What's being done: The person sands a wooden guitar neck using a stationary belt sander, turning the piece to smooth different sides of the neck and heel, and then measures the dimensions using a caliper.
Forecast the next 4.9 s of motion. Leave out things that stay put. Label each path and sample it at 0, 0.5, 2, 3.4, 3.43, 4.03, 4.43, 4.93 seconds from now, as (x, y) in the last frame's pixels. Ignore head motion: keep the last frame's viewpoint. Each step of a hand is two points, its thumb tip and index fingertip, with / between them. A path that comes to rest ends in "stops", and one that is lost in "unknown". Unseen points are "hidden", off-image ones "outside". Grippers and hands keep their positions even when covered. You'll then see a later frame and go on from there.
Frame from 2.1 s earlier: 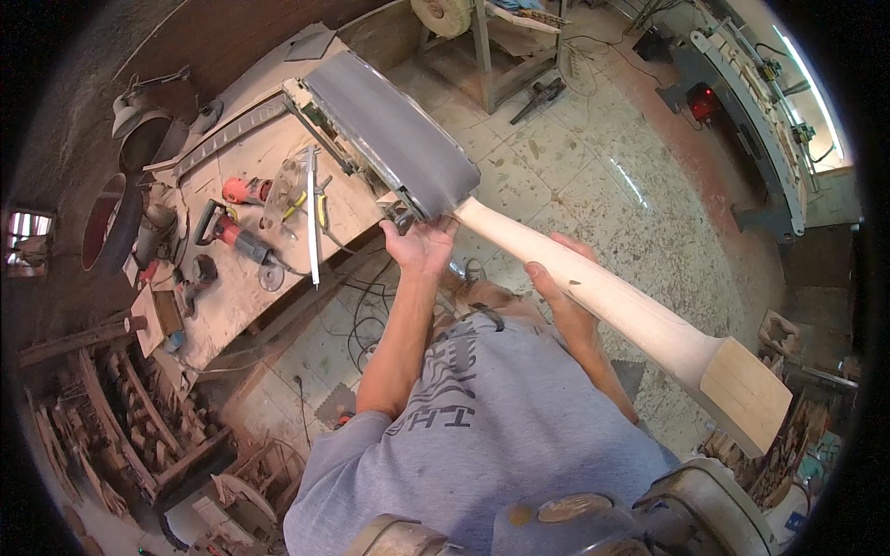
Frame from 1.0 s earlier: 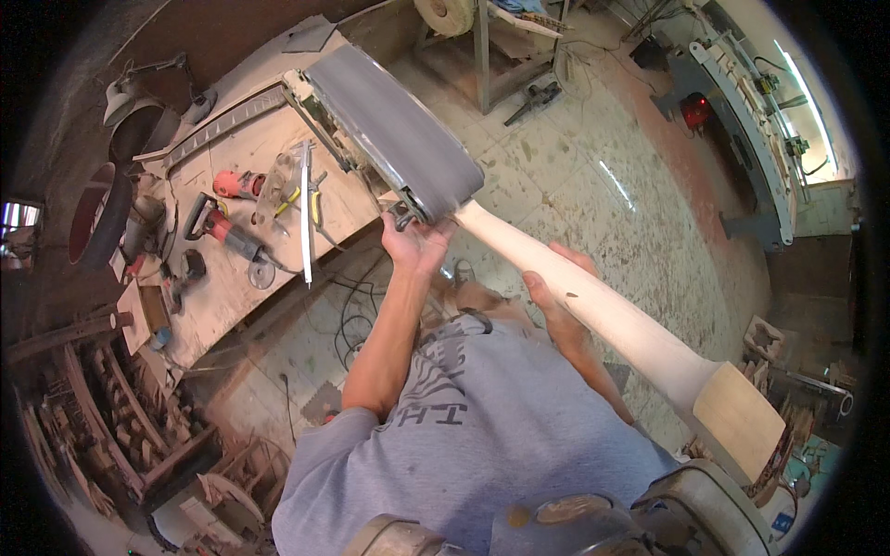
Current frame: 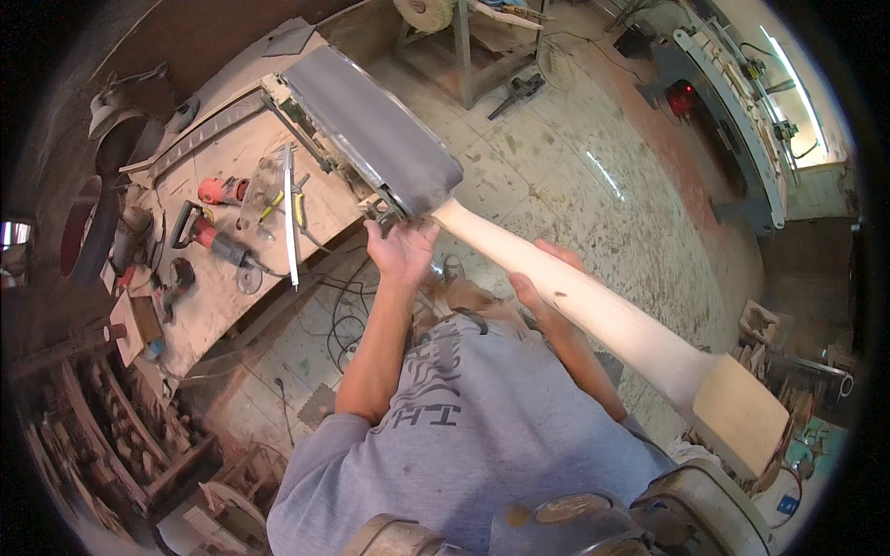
wooden guitar neck: (560, 282) (544, 262) (545, 253) (551, 249) (553, 252) (544, 237) (545, 264) (548, 263)
right hand: (506, 279)/(536, 245) (488, 259)/(520, 230) (490, 253)/(524, 221) (491, 247)/(523, 218) (492, 248)/(523, 218) (480, 242)/(513, 211) (485, 264)/(522, 232) (482, 260)/(519, 225)

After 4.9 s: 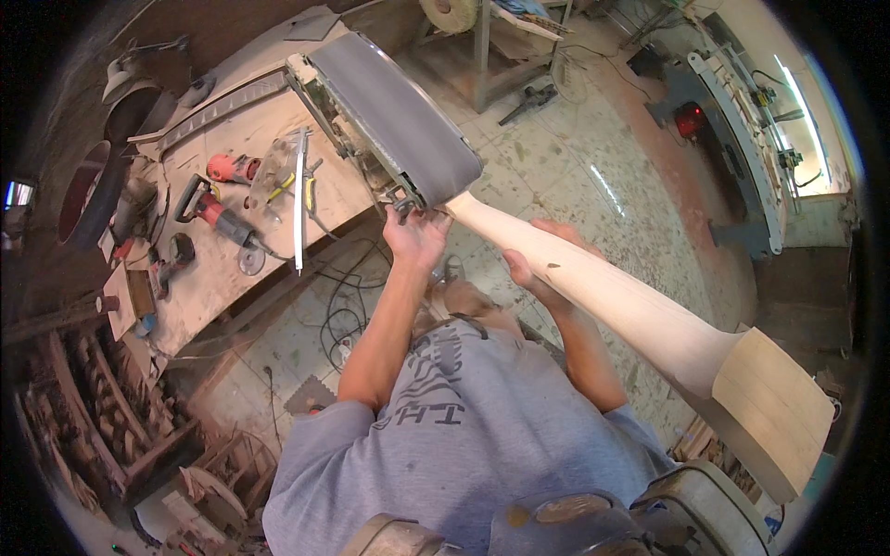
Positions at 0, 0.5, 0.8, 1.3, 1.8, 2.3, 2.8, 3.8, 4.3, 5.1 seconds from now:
wooden guitar neck: (558, 263) (556, 243) (549, 241) (554, 270) (568, 295) (557, 268) (552, 268) (550, 248) (499, 281) (500, 289)
left hand: (389, 200)/(422, 185) (382, 199)/(423, 186) (383, 198)/(419, 187) (394, 230)/(414, 223) (401, 213)/(433, 202) (399, 194)/(416, 183) (391, 196)/(413, 195) (396, 192)/(413, 181) (345, 259)/(368, 238) (331, 259)/(365, 248)
right hand: (497, 252)/(536, 222) (497, 238)/(531, 212) (491, 237)/(526, 212) (528, 278)/(541, 252) (542, 303)/(566, 271) (504, 259)/(539, 232) (497, 254)/(534, 232) (500, 245)/(531, 223) (524, 299)/(513, 275) (532, 315)/(521, 283)

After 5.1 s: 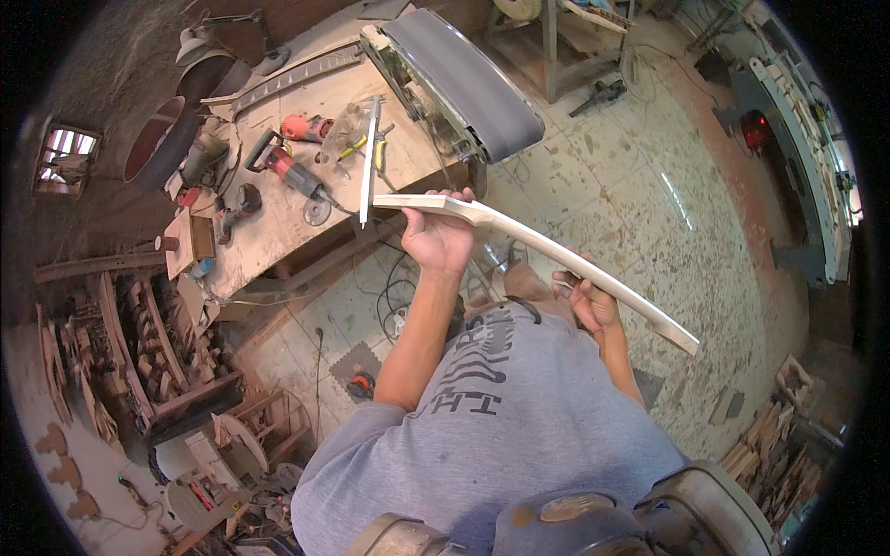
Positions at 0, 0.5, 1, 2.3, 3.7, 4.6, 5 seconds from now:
wooden guitar neck: (556, 252) (545, 249) (564, 162) (534, 53) (527, 49) (514, 38) (511, 37)
left hand: (394, 204)/(428, 195) (422, 176)/(474, 178) (414, 56)/(459, 63) (465, 25)/(441, 11) (460, 30)/(437, 42) (443, 36)/(424, 44) (436, 35)/(420, 42)
right hand: (587, 285)/(578, 253) (584, 297)/(560, 298) (556, 188)/(563, 141) (534, 61)/(514, 41) (530, 51)/(511, 42) (513, 40)/(498, 35) (511, 41)/(499, 36)

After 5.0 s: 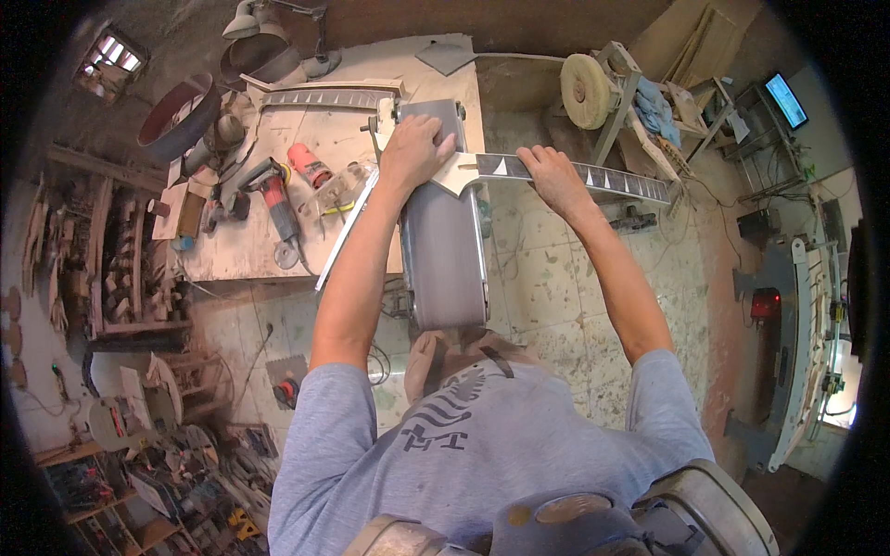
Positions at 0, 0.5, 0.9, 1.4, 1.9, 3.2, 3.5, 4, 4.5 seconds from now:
wooden guitar neck: (534, 168) (538, 176) (549, 187) (546, 177) (550, 175) (549, 183) (553, 184) (548, 171) (542, 173)
left hand: (452, 139)/(433, 139) (462, 139)/(443, 139) (481, 144)/(462, 144) (482, 141)/(464, 138) (493, 137)/(470, 137) (480, 139)/(459, 137) (494, 141)/(468, 142) (482, 134)/(456, 136) (473, 139)/(448, 138)
right hand: (536, 169)/(525, 158) (545, 183)/(537, 165) (562, 201)/(553, 174) (566, 193)/(554, 165) (573, 194)/(561, 163) (567, 200)/(555, 169) (574, 203)/(564, 171) (568, 186)/(554, 158) (561, 190)/(549, 160)

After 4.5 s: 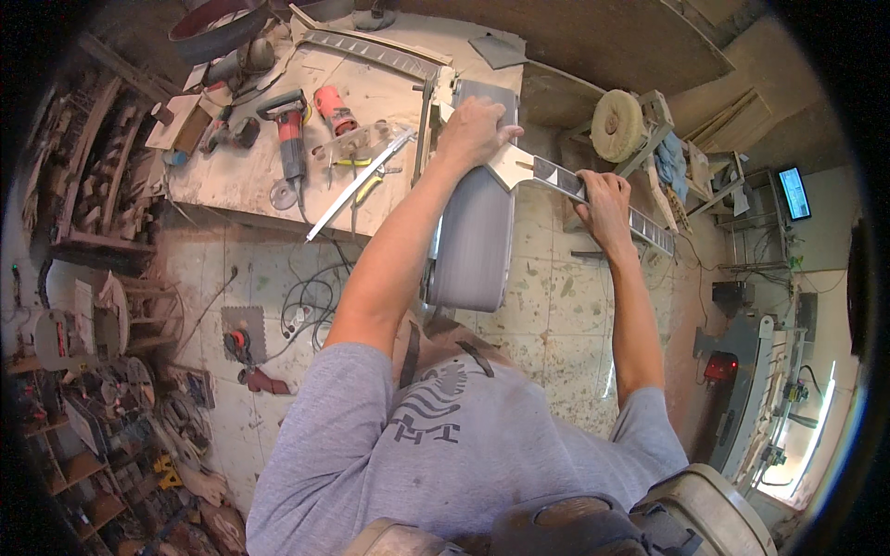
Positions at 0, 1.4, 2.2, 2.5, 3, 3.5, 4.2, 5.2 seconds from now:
left hand: (520, 134)/(495, 125) (538, 139)/(515, 124) (510, 124)/(501, 116) (516, 126)/(505, 119) (533, 136)/(521, 126) (539, 136)/(526, 126) (542, 143)/(525, 129) (507, 135)/(490, 124)
right hand: (582, 207)/(582, 176) (594, 211)/(591, 176) (580, 205)/(581, 173) (582, 215)/(585, 182) (593, 229)/(596, 193) (599, 221)/(597, 187) (599, 223)/(598, 188) (580, 207)/(581, 177)

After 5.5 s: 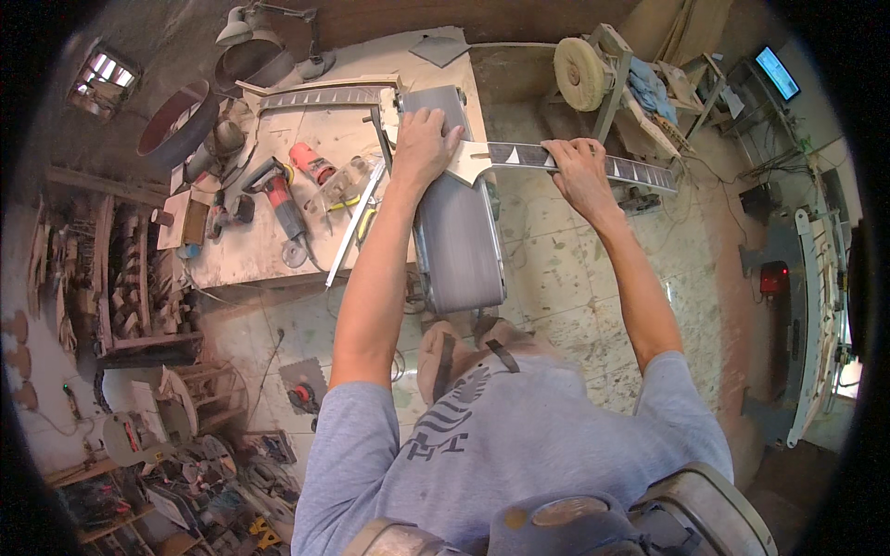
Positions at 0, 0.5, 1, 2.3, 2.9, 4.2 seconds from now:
left hand: (460, 132)/(443, 128) (474, 129)/(454, 125) (486, 131)/(467, 127) (463, 127)/(445, 122) (461, 130)/(444, 125) (484, 124)/(464, 119)
right hand: (560, 173)/(548, 144) (570, 184)/(561, 151) (583, 186)/(570, 153) (563, 170)/(549, 142) (563, 174)/(549, 142) (582, 170)/(568, 139)

